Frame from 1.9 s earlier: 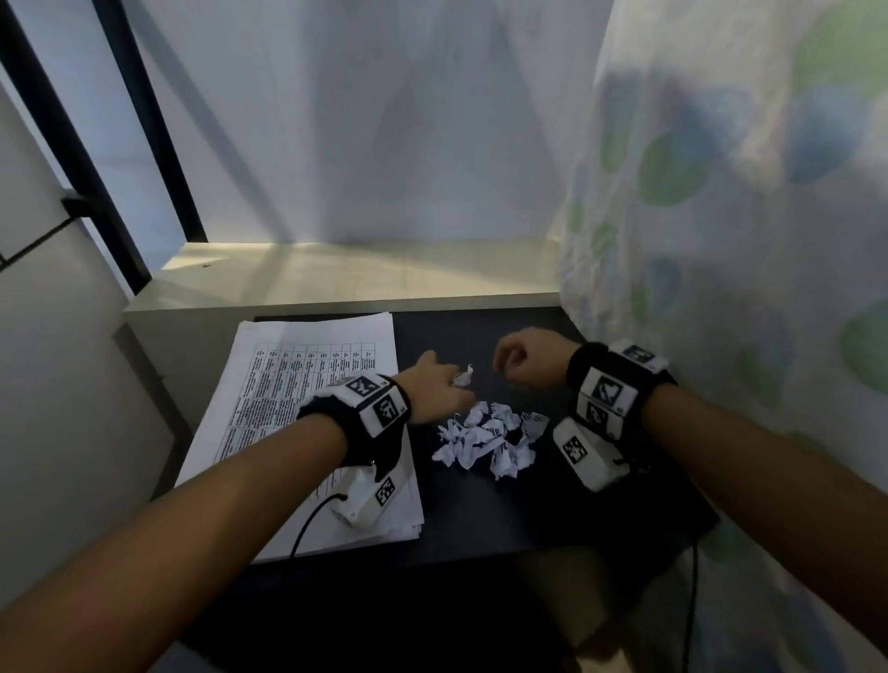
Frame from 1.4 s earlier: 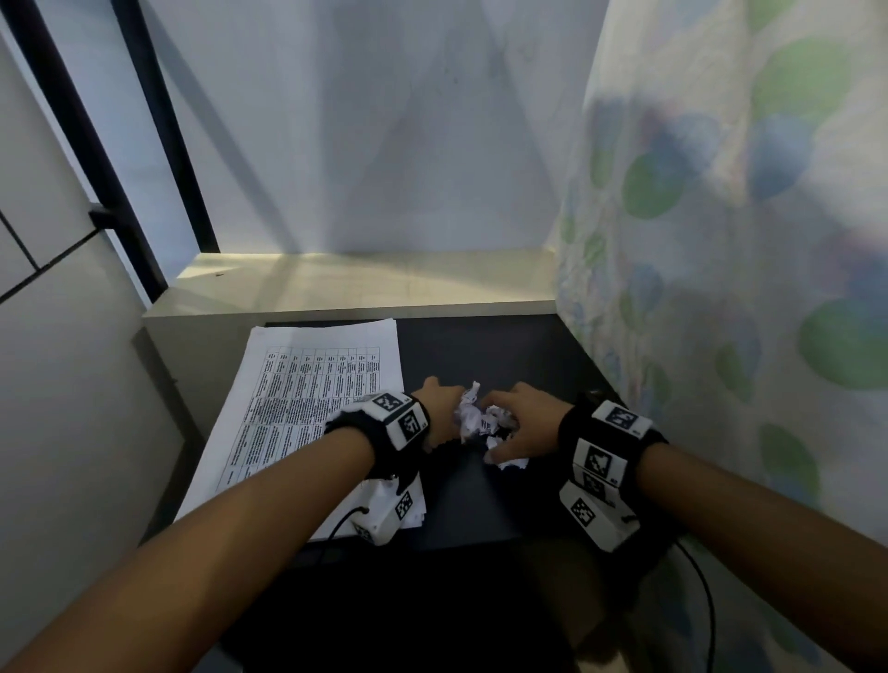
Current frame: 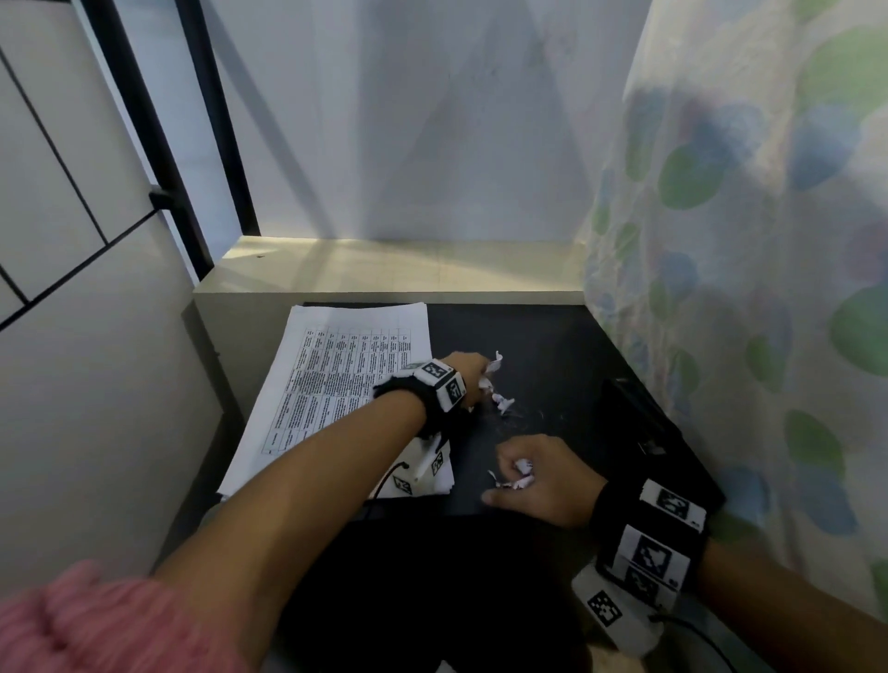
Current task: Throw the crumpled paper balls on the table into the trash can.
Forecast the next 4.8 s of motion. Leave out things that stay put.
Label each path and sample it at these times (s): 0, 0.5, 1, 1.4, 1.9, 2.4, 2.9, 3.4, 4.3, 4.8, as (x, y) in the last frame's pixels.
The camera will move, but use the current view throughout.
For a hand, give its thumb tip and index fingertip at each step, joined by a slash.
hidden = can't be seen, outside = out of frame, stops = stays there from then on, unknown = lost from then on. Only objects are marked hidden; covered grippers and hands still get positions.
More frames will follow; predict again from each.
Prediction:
bunch of crumpled white paper: (490, 376) (453, 368) (363, 368) (136, 441) (150, 546) (192, 561) (211, 572) hidden hidden hidden
bunch of crumpled white paper: (519, 476) outside (387, 634) (168, 582) (158, 594) hidden hidden hidden hidden hidden
left hand: (483, 393)/(477, 387) (452, 386)/(454, 386) (376, 382)/(370, 394) (162, 448)/(143, 468) (151, 551)/(161, 554) (193, 574)/(196, 565) (203, 602)/(217, 551) (183, 572)/(192, 552) (426, 386)/(429, 377) (472, 410)/(471, 401)
right hand: (482, 494)/(525, 484) outside (370, 657)/(369, 655) (135, 601)/(144, 592) (146, 601)/(155, 607) (221, 549)/(233, 564) (241, 557)/(258, 558) (195, 580)/(207, 557) (499, 422)/(490, 417) (505, 402)/(492, 395)

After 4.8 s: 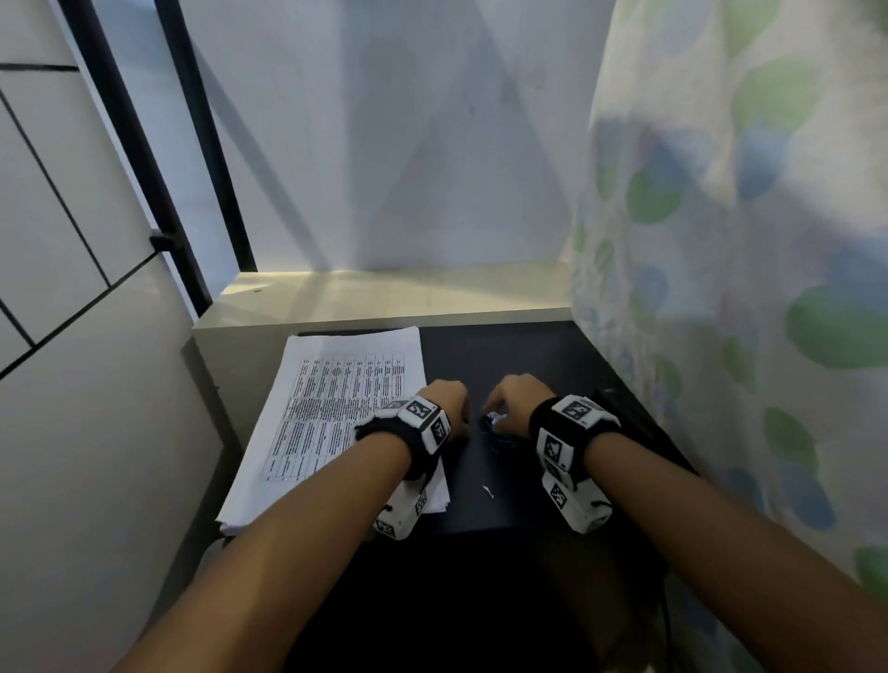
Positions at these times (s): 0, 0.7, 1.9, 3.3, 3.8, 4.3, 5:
small crumpled paper ball: (493, 418) (498, 392) hidden hidden hidden hidden hidden
left hand: (465, 428)/(464, 419) (473, 400)/(479, 400) (210, 603)/(204, 613) (411, 393)/(416, 366) (466, 445)/(464, 407) (490, 500)/(469, 419) (501, 496)/(462, 452)
right hand: (496, 419)/(484, 413) (495, 395)/(500, 390) (373, 497)/(363, 486) (536, 458)/(556, 417) (492, 450)/(501, 421) (504, 431)/(478, 400) (531, 464)/(544, 448)

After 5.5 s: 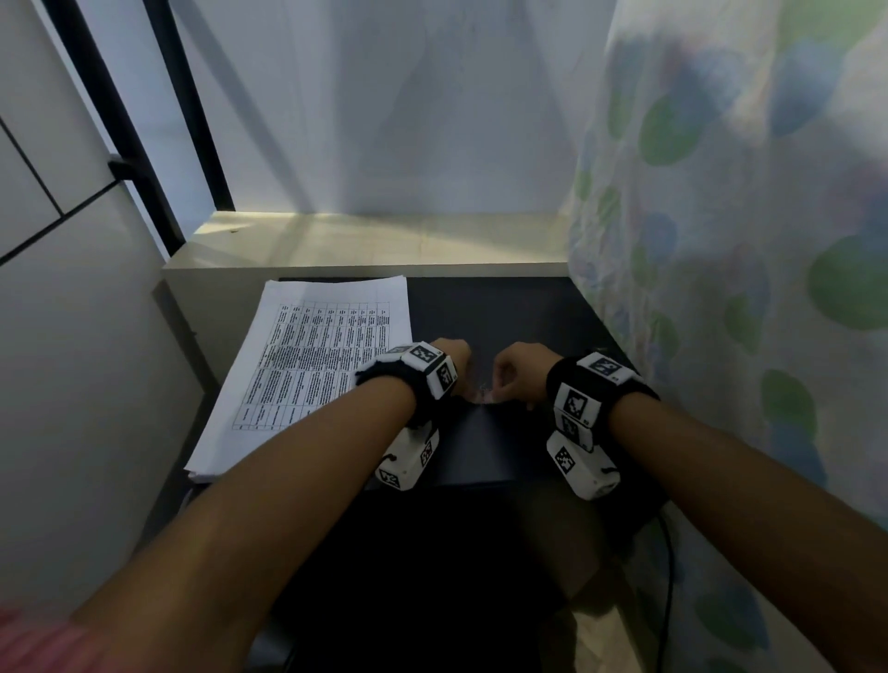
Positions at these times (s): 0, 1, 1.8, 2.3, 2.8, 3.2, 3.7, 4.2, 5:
thin white paper sliver: hidden (481, 402) (479, 408) (483, 411) (483, 410) (500, 405) (500, 405) (500, 405) hidden
left hand: (483, 403)/(459, 385) (443, 392)/(439, 378) (441, 392)/(439, 379) (441, 391)/(438, 381) (442, 391)/(440, 381) (468, 413)/(462, 390) (497, 388)/(498, 380) (474, 424)/(490, 373) (513, 387)/(505, 371)
right hand: (483, 402)/(496, 392) (492, 402)/(465, 392) (486, 397)/(481, 386) (493, 403)/(483, 400) (499, 396)/(487, 399) (520, 361)/(510, 358) (541, 364)/(530, 359) (539, 363)/(531, 361) (551, 371)/(536, 366)

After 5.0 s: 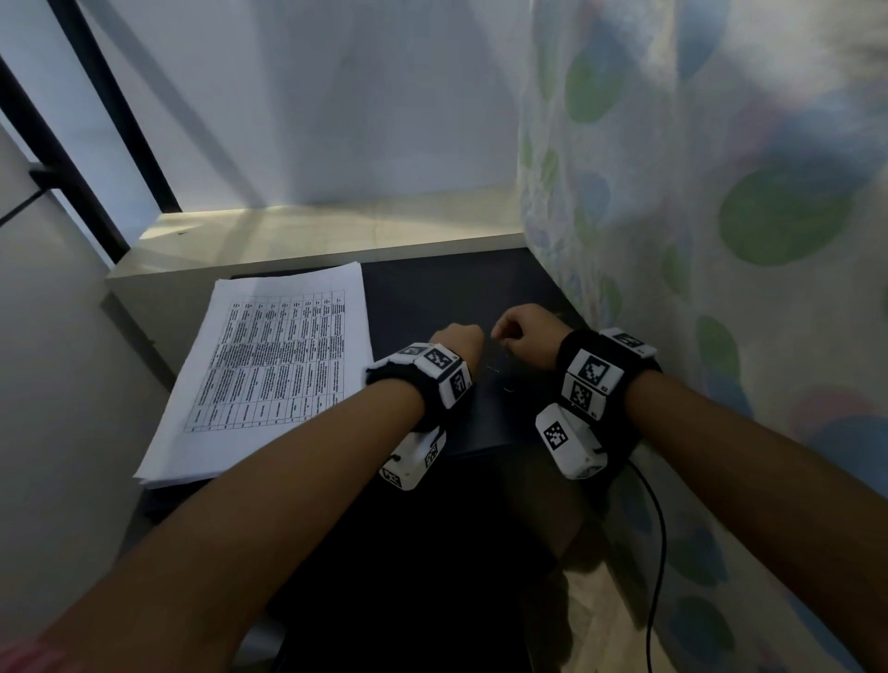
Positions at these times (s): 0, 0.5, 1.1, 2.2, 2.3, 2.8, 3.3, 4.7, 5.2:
left hand: (470, 361)/(462, 347) (486, 350)/(474, 349) (502, 357)/(495, 348) (451, 365)/(447, 357) (453, 368)/(450, 358) (461, 388)/(450, 368) (464, 377)/(451, 358) (508, 382)/(504, 371) (496, 385)/(487, 380)
right hand: (506, 341)/(491, 338) (515, 340)/(503, 337) (524, 335)/(511, 333) (512, 358)/(500, 359) (511, 358)/(497, 359) (510, 358)/(499, 358) (509, 359)/(496, 360) (540, 352)/(528, 352) (536, 362)/(521, 359)

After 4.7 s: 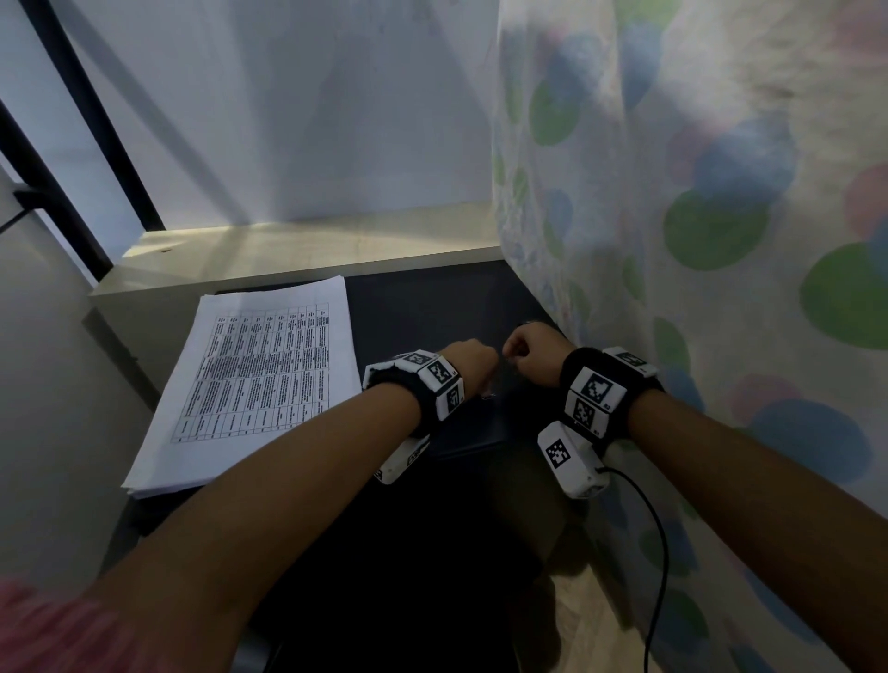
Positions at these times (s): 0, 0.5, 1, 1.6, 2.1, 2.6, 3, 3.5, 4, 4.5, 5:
left hand: (486, 386)/(483, 376) (475, 389)/(467, 385) (368, 346)/(361, 352) (82, 480)/(95, 488) (52, 573)/(53, 571) (116, 589)/(119, 594) (146, 593)/(145, 595) unknown
right hand: (516, 357)/(505, 357) (512, 366)/(499, 364) (461, 370)/(451, 372) (160, 442)/(132, 456) (64, 582)/(62, 589) (168, 574)/(175, 575) (183, 585)/(182, 586) (183, 582)/(195, 567) (71, 582)/(106, 520) (331, 430)/(314, 407) (488, 407)/(497, 386)

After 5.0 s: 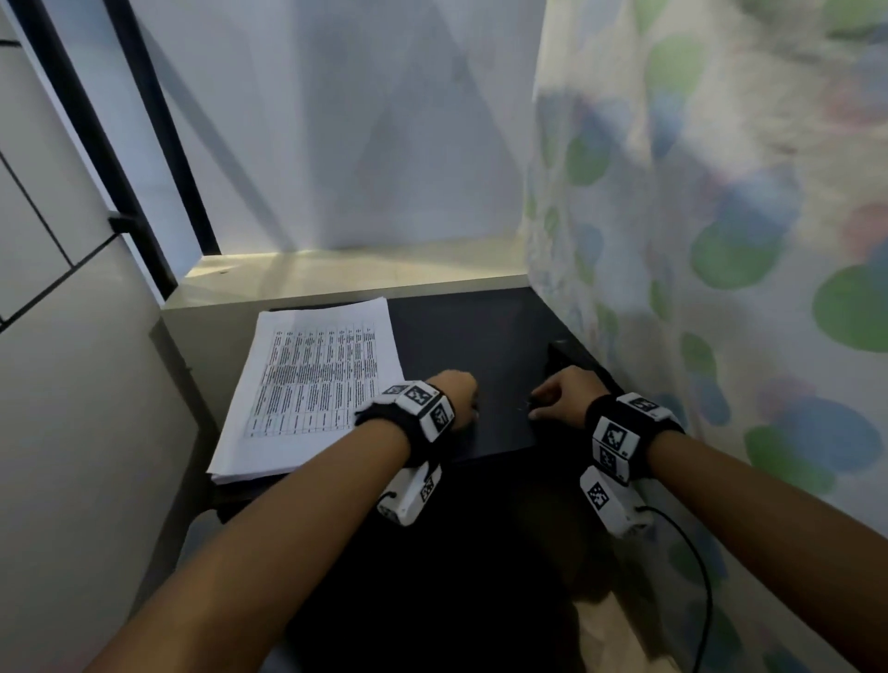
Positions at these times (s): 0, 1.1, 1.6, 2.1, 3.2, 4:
left hand: (474, 410)/(467, 401) (482, 401)/(473, 389) (520, 418)/(505, 401) (513, 416)/(505, 407) (243, 407)/(236, 419) (153, 491)/(157, 483)
right hand: (526, 416)/(533, 398) (523, 403)/(521, 405) (546, 387)/(549, 398) (545, 393)/(548, 399) (477, 437)/(471, 425) (183, 427)/(171, 434)

